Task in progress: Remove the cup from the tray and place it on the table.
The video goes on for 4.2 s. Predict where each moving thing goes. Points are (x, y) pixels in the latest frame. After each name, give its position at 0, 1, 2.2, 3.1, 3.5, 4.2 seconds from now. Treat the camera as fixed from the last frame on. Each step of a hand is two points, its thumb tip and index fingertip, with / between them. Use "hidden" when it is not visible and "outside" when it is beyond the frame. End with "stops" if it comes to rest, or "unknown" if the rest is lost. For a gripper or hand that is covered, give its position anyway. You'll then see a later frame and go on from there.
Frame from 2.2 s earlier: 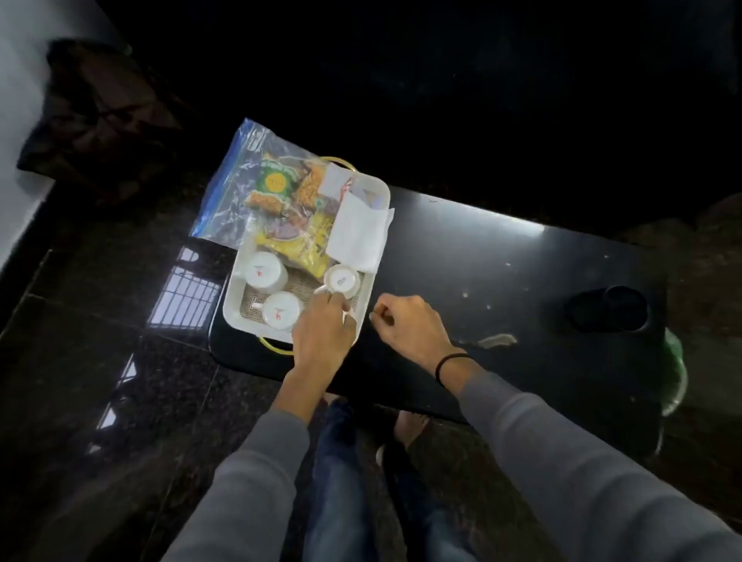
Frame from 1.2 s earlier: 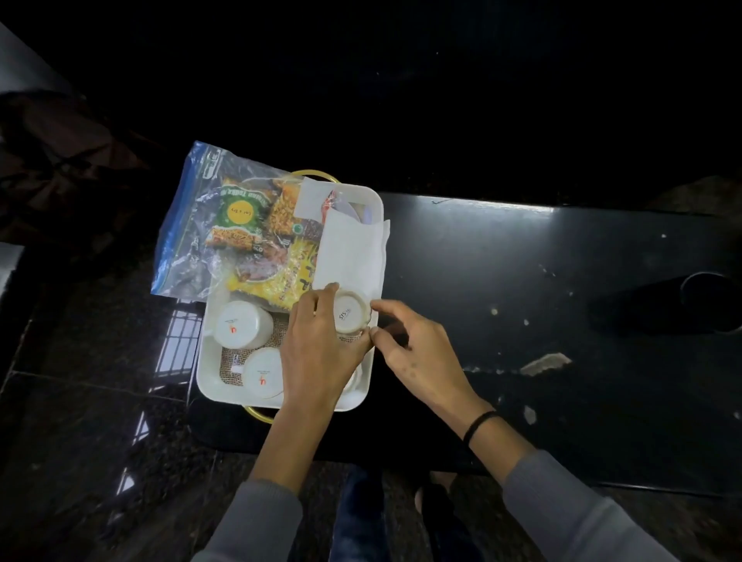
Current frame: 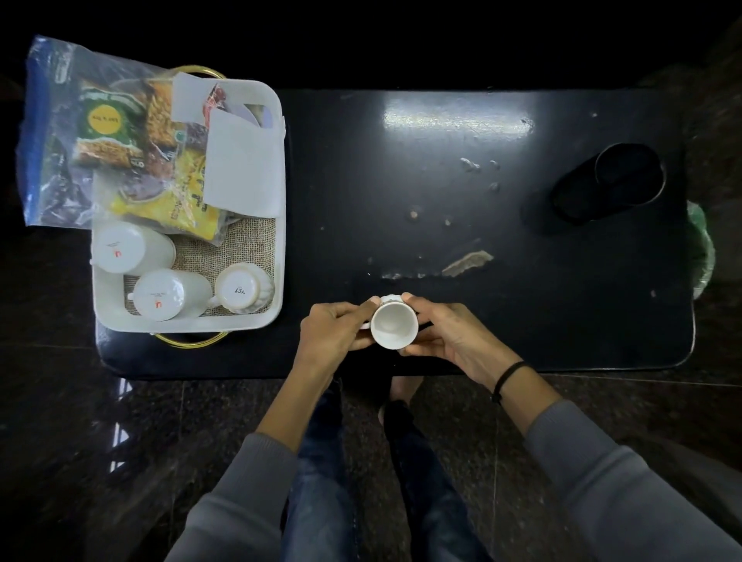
small white patterned teacup: (242, 289) (219, 285) (345, 218) (488, 310) (479, 318) (476, 309)
left hand: (381, 298)/(379, 317) (272, 278)/(271, 253) (371, 223)/(336, 185) (422, 340)/(406, 272) (415, 338)/(405, 281) (423, 334)/(405, 272)
right hand: (403, 294)/(395, 314) (296, 258)/(305, 272) (354, 178)/(336, 215) (467, 325)/(491, 294) (465, 333)/(486, 304) (450, 321)/(480, 283)

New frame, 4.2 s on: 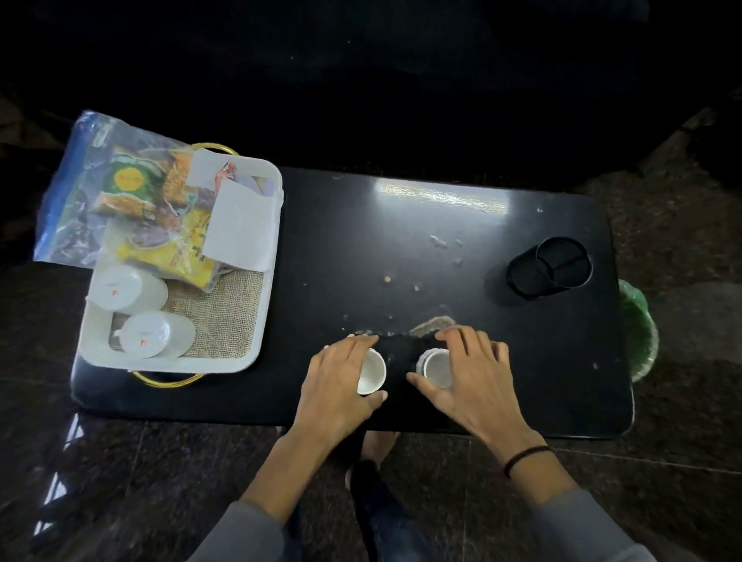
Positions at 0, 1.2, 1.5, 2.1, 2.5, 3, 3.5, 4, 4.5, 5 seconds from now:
plain white mug: (155, 335) (161, 331) (169, 324) (341, 286) (372, 298) (368, 296) stops
plain white mug: (126, 290) (126, 290) (126, 290) (126, 290) (126, 290) (126, 290) (126, 290) (148, 287) (149, 292) (176, 267)
left hand: (386, 387)/(374, 329) (183, 348)/(143, 320) (193, 332)/(150, 305) (320, 282)/(325, 278) (358, 286)/(361, 290) (354, 275)/(359, 290) (329, 263)/(333, 274) (148, 271)/(142, 251) (152, 302)/(119, 262) (144, 253)/(140, 255)
right hand: (410, 377)/(440, 344) (176, 341)/(169, 309) (182, 349)/(174, 295) (334, 268)/(341, 264) (376, 262)/(369, 288) (385, 266)/(373, 294) (366, 247)/(366, 267) (179, 262)/(180, 276) (150, 288)/(151, 288) (198, 276)/(205, 268)

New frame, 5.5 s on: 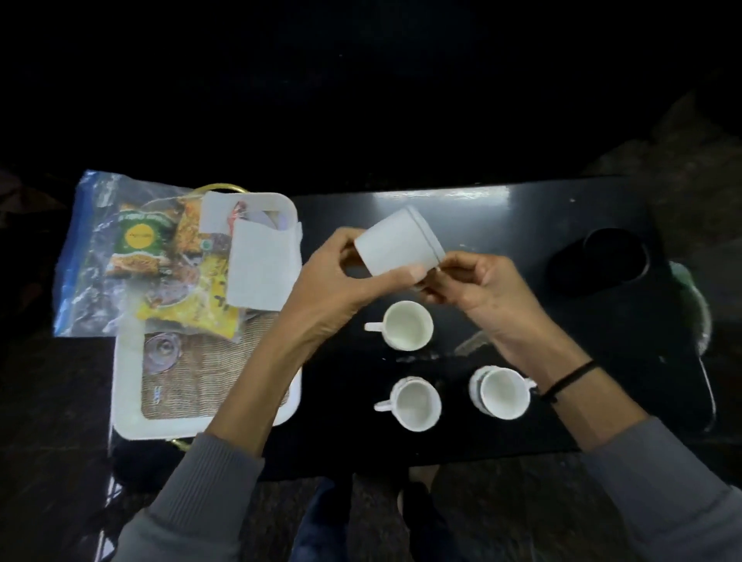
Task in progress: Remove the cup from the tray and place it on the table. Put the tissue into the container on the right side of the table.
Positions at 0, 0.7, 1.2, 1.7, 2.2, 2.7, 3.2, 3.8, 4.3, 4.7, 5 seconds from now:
plain white mug: (400, 247) (480, 319) (480, 322) (486, 322) (488, 328) stops
white tissue: (263, 265) (263, 265) (263, 265) (263, 265) (263, 265) (263, 265) (260, 260) (250, 233) (458, 276) (631, 242) (681, 268)
left hand: (417, 273)/(386, 243) (490, 349)/(477, 304) (488, 350)/(476, 303) (480, 335)/(473, 283) (352, 275)/(338, 229) (252, 270)/(221, 234) (258, 264)/(226, 240) (247, 244)/(247, 252) (438, 255)/(411, 228) (585, 246)/(546, 221) (611, 261)/(612, 239)
right hand: (423, 275)/(417, 272) (524, 333)/(513, 328) (520, 333)/(508, 324) (538, 319)/(528, 307) (368, 257)/(359, 249) (259, 263)/(253, 237) (269, 256)/(267, 244) (268, 267)/(275, 208) (470, 242)/(462, 232) (646, 232)/(609, 216) (689, 274)/(663, 256)

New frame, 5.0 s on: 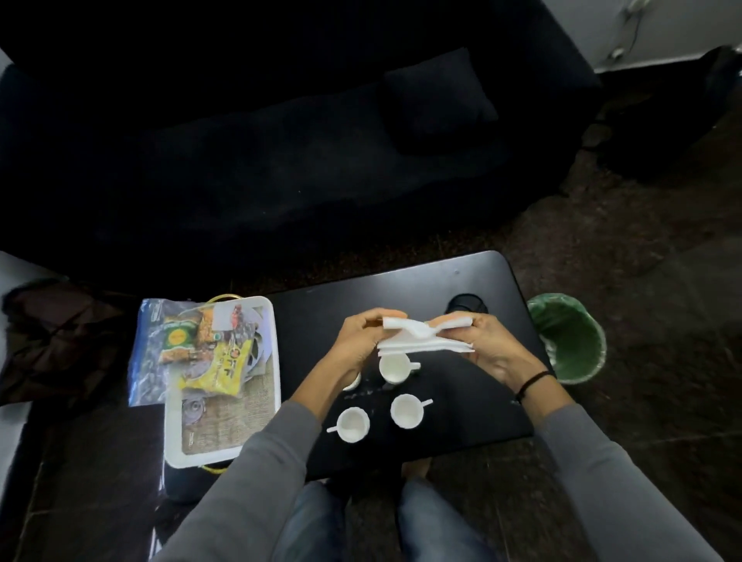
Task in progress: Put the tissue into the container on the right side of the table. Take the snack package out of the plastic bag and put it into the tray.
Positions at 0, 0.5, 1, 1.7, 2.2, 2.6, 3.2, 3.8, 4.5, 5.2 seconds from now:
white tissue: (424, 334) (484, 311) (473, 310) (478, 305) (467, 319) (465, 315) (466, 306) (479, 310) stops
left hand: (401, 332)/(404, 320) (406, 326)/(410, 320) (399, 332)/(403, 326) (405, 334)/(410, 330) (409, 332)/(415, 329) (415, 334)/(420, 331) (413, 334)/(418, 331) (316, 355)/(320, 350) (153, 383)/(136, 377) (145, 363)/(135, 376)
right hand: (435, 335)/(429, 326) (512, 314)/(500, 307) (502, 303)/(490, 297) (505, 300)/(493, 291) (495, 314)/(486, 315) (488, 307)/(482, 307) (468, 304)/(480, 297) (331, 339)/(339, 332) (192, 365)/(197, 358) (161, 351)/(166, 352)

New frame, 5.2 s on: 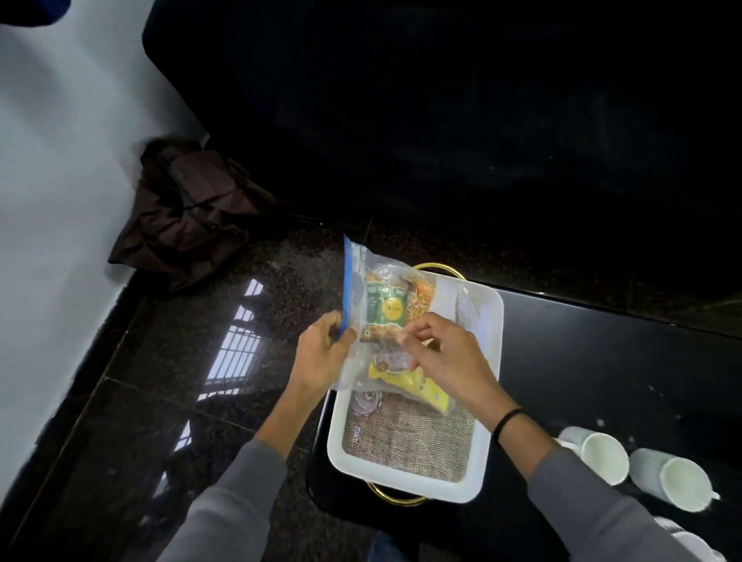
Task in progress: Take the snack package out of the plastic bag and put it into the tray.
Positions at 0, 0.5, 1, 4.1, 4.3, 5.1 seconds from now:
clear zip bag with blue seal: (390, 322) (410, 327) (419, 326) hidden (481, 408) (407, 375)
green snack packet: (386, 308) (420, 312) (444, 317) hidden (464, 398) (615, 426)
orange and dark snack mixture packet: (420, 300) (443, 309) (455, 306) hidden (439, 423) (396, 431)
left hand: (352, 328)/(341, 344) (377, 332)/(386, 331) (411, 338)/(425, 339) unknown
right hand: (401, 334)/(402, 336) (398, 341)/(395, 335) (424, 360)/(430, 338) unknown

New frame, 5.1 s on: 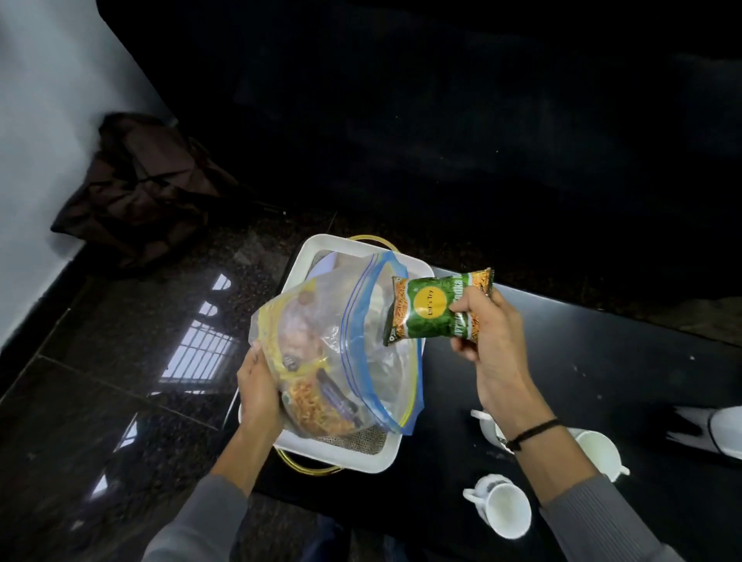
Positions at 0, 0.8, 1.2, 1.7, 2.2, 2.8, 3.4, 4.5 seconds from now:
clear zip bag with blue seal: (339, 348) (323, 367) (327, 366) (336, 354) (351, 347) (371, 355) (336, 358) (311, 373)
green snack packet: (437, 305) (366, 272) stops
orange and dark snack mixture packet: (319, 402) (287, 421) (297, 415) (317, 402) (331, 384) (377, 327) (398, 332) (417, 338)
left hand: (267, 350)/(282, 347) (247, 345)/(260, 351) (245, 339)/(267, 344) (255, 330)/(271, 335) (269, 319)/(287, 319) (283, 315)/(302, 315) (280, 337)/(271, 340) (256, 350)/(274, 348)
right hand: (452, 304)/(459, 301) (382, 284)/(383, 279) (406, 306)/(415, 296) (350, 369)/(350, 369) (352, 343)/(325, 353) (439, 345)/(430, 338) (396, 332)/(397, 323) (418, 335)/(422, 329)

